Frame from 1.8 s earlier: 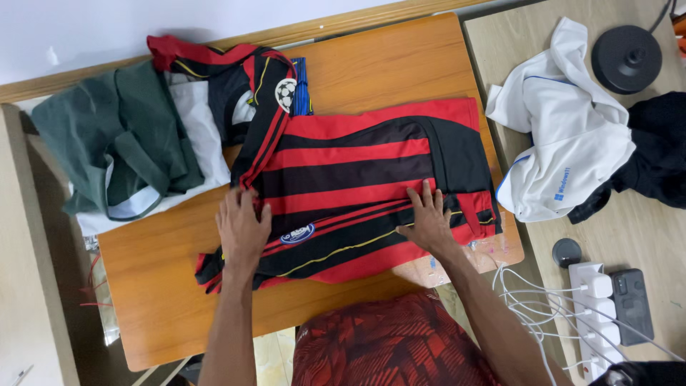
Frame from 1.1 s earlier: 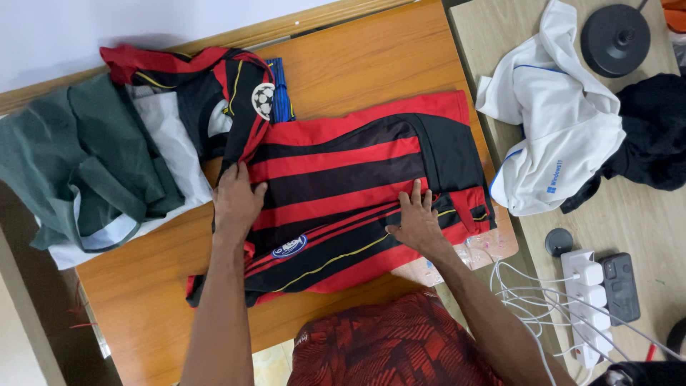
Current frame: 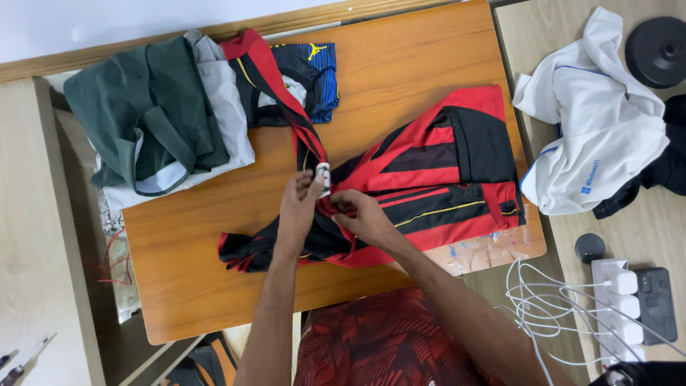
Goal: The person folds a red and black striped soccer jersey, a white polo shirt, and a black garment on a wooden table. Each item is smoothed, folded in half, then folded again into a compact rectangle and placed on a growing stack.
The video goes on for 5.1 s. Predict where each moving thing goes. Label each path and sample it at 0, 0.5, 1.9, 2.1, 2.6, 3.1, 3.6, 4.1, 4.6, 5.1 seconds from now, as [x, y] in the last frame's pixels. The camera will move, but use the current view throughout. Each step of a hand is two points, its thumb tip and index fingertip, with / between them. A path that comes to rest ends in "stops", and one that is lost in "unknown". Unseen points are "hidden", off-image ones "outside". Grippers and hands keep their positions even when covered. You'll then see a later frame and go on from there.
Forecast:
red and black striped soccer jersey: [384, 198] [381, 191] [364, 188] [363, 186] [360, 188] [357, 186] [351, 184] [353, 186] [358, 186] [364, 202]
left hand: [320, 177]/[314, 174] [240, 136]/[228, 108] [356, 238]/[358, 223] [357, 206]/[352, 189] [380, 213]/[394, 195] [378, 200]/[358, 183] [131, 184]/[118, 172] [90, 180]/[64, 168] [85, 175]/[69, 164] [144, 310]/[140, 293]
right hand: [334, 218]/[333, 202] [333, 231]/[333, 190] [359, 196]/[361, 160] [354, 198]/[354, 176] [390, 160]/[394, 148] [376, 194]/[364, 188] [444, 153]/[456, 109] [451, 137]/[455, 90] [459, 132]/[467, 118] [485, 190]/[483, 181]

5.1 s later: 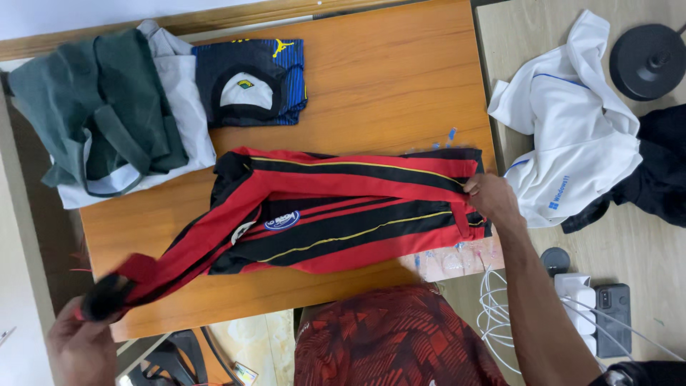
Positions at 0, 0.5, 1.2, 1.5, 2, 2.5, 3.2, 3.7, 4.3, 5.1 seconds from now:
red and black striped soccer jersey: [345, 207] [342, 215] [339, 221] [343, 217] stops
left hand: [111, 317]/[106, 299] [324, 253]/[314, 230] [272, 236]/[280, 220] [269, 237]/[263, 228] [261, 207]/[260, 198] [319, 235]/[313, 205] [283, 222]/[282, 214] [278, 229]/[278, 219] [256, 225]/[241, 215] [246, 238]/[228, 226]
right hand: [468, 198]/[467, 189] [353, 274]/[329, 220] [432, 229]/[419, 205] [444, 176]/[450, 158] [461, 176]/[469, 165] [419, 206]/[424, 172] [443, 183]/[444, 172] [461, 187]/[460, 177] [418, 202]/[431, 171] [407, 214]/[417, 180]

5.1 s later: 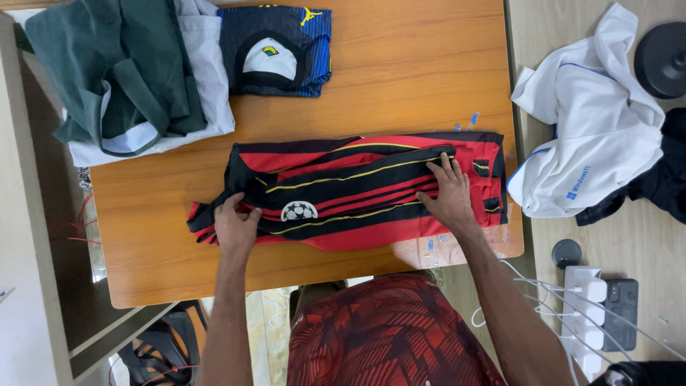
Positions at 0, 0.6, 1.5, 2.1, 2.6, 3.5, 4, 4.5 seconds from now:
red and black striped soccer jersey: [356, 191] [355, 188] [345, 184] [346, 185] [343, 185] [343, 184] [344, 187] [313, 186]
left hand: [256, 208]/[238, 194] [250, 223]/[256, 231] [236, 227]/[235, 219] [254, 221]/[255, 226] [262, 223]/[261, 225] [297, 225]/[279, 196] [311, 227]/[293, 198] [392, 187]/[388, 184]
right hand: [417, 196]/[430, 162] [417, 198]/[427, 163] [449, 194]/[496, 178] [451, 185]/[480, 183] [455, 178]/[478, 183] [446, 187]/[470, 187] [449, 185]/[468, 175] [383, 194]/[388, 170]

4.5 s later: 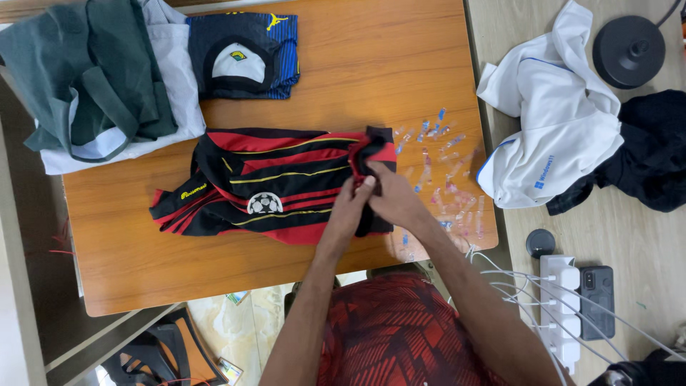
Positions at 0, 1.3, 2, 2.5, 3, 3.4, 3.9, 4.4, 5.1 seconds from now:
red and black striped soccer jersey: [292, 184] [291, 182] [289, 183] [305, 180] [295, 187] [278, 192] [275, 187] [286, 180] [266, 179]
left hand: [370, 182]/[368, 180] [348, 216]/[354, 188] [329, 227]/[327, 196] [384, 187]/[368, 171] [307, 188]/[292, 167] [247, 202]/[218, 178] [235, 166]/[208, 142] [248, 142]/[245, 141] [271, 192]/[257, 151]
right hand: [361, 189]/[365, 166] [369, 196]/[381, 152] [374, 183]/[396, 170] [379, 181]/[396, 166] [319, 220]/[312, 180] [318, 229]/[308, 195] [302, 213]/[298, 178] [279, 221]/[270, 172] [266, 204]/[262, 148]

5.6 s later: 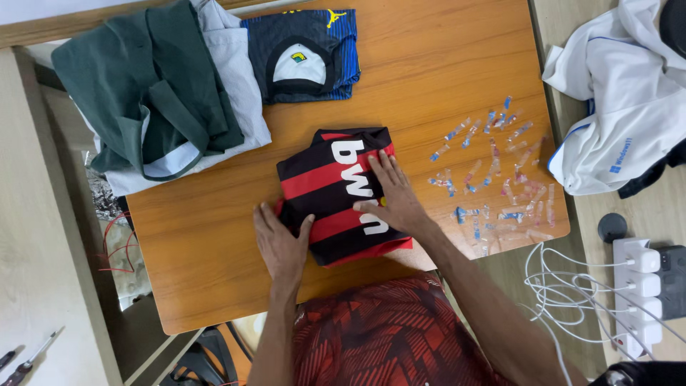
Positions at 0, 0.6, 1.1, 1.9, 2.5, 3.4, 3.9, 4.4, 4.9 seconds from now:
red and black striped soccer jersey: [341, 196] [343, 199] [340, 137] [330, 188] [331, 188] [356, 203] [361, 186] [368, 177] [358, 177]
left hand: [312, 217]/[261, 202] [300, 222]/[282, 212] [283, 176]/[320, 165] [287, 216]/[281, 214] [300, 199]/[271, 199] [339, 190]/[323, 185] [353, 209]/[345, 211] [354, 186]/[338, 180] [359, 163]/[344, 117]
right hand: [356, 207]/[376, 157] [375, 206]/[382, 184] [366, 197]/[356, 165] [375, 196]/[406, 165] [370, 184]/[383, 168] [398, 181]/[402, 170] [382, 161]/[373, 127] [397, 212]/[417, 231] [392, 224]/[390, 240]

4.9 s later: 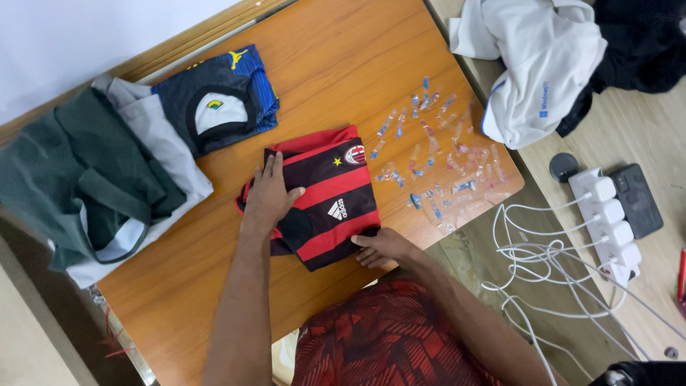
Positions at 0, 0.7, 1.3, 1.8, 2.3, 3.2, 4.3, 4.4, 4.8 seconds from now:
red and black striped soccer jersey: [316, 196] [324, 202] [315, 213] [194, 99] stops
white polo shirt: [533, 59] [533, 59] [533, 59] [533, 59] [533, 59] [533, 44] [454, 93] [449, 108] [422, 168]
left hand: [305, 190]/[276, 151] [310, 231]/[283, 239] [302, 241]/[270, 220] [172, 179]/[110, 165] [316, 248]/[279, 222] [429, 179]/[401, 152] [457, 105]/[443, 97] [444, 112]/[436, 103] [451, 163]/[431, 144]
right hand: [354, 238]/[361, 251] [360, 191]/[386, 172] [339, 216]/[339, 180] [279, 145]/[291, 102] [356, 183]/[364, 162] [542, 93]/[586, 61] [497, 107]/[486, 102] [492, 109]/[513, 55] [435, 164]/[422, 128]

